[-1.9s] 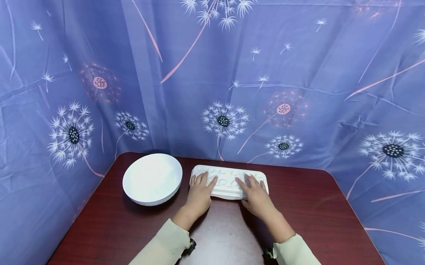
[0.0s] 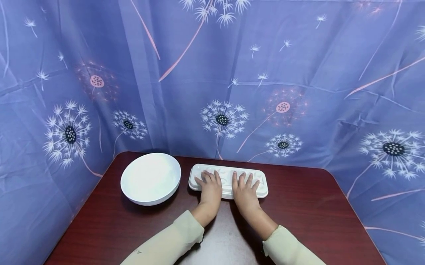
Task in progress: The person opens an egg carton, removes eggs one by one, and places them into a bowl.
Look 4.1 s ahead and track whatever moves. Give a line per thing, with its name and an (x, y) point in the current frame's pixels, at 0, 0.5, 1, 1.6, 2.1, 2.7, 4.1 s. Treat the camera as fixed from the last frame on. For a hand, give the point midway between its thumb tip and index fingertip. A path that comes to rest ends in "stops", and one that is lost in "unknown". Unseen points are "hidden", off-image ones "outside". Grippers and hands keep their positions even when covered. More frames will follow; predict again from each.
left hand: (218, 176) (219, 176) (219, 177) (219, 178) (218, 183) (217, 187) (196, 186)
right hand: (239, 179) (239, 181) (238, 182) (238, 183) (242, 188) (244, 188) (268, 191)

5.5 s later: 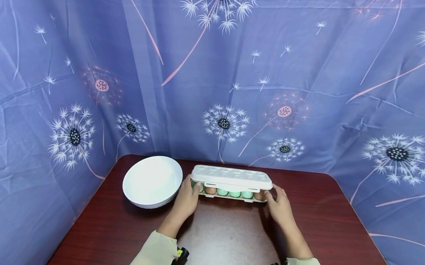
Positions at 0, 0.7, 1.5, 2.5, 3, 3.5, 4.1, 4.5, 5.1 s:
left hand: (197, 179) (197, 173) (198, 170) (201, 172) (200, 173) (201, 174) (204, 178) (206, 183) (204, 192)
right hand: (271, 187) (273, 182) (270, 178) (273, 180) (272, 183) stops

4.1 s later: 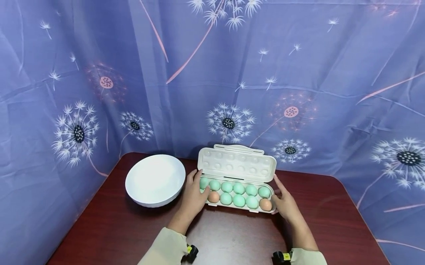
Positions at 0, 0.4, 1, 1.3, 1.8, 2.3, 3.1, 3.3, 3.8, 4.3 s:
mint green egg: (204, 193) (204, 193) (203, 195) (202, 195) (202, 194) (204, 189) (190, 175) (184, 172) (171, 171) (165, 178)
left hand: (207, 178) (210, 183) (207, 192) (206, 193) (206, 194) (207, 189) (195, 175) (190, 172) (176, 169) (170, 175)

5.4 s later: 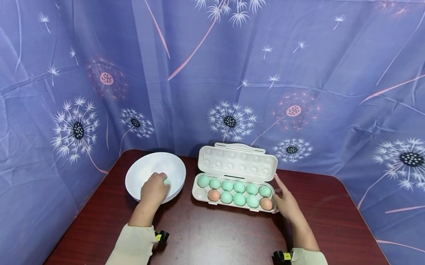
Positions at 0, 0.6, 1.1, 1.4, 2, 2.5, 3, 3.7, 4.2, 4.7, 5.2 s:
brown egg: (214, 195) (214, 195) (214, 195) (214, 195) (214, 195) (214, 195) (215, 195) (214, 195) (215, 194) (212, 186) (199, 175)
left hand: (169, 181) (166, 187) (168, 178) (173, 175) (201, 184) (215, 194) (218, 196) (219, 194) (219, 192) (215, 185) (202, 173)

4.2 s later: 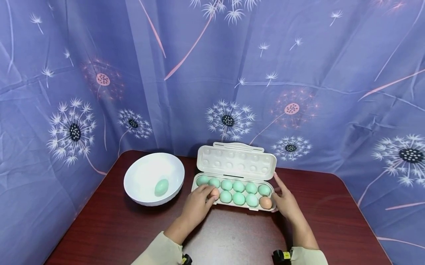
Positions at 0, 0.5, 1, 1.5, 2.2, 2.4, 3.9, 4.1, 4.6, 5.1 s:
brown egg: (214, 194) (210, 185) (197, 175) (181, 168) (172, 175) (171, 179) (173, 185) (173, 185) (169, 186) (168, 187)
left hand: (218, 192) (213, 184) (201, 173) (183, 166) (174, 172) (174, 175) (177, 183) stops

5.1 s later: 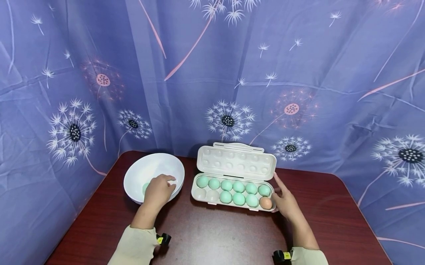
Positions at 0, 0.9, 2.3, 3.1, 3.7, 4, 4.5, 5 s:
mint green egg: (203, 181) (203, 181) (206, 181) (205, 179) (202, 174) (192, 171) (174, 171) (170, 180)
left hand: (177, 182) (199, 174) (208, 179) (208, 178) (207, 173) (196, 169) (179, 170) (173, 179)

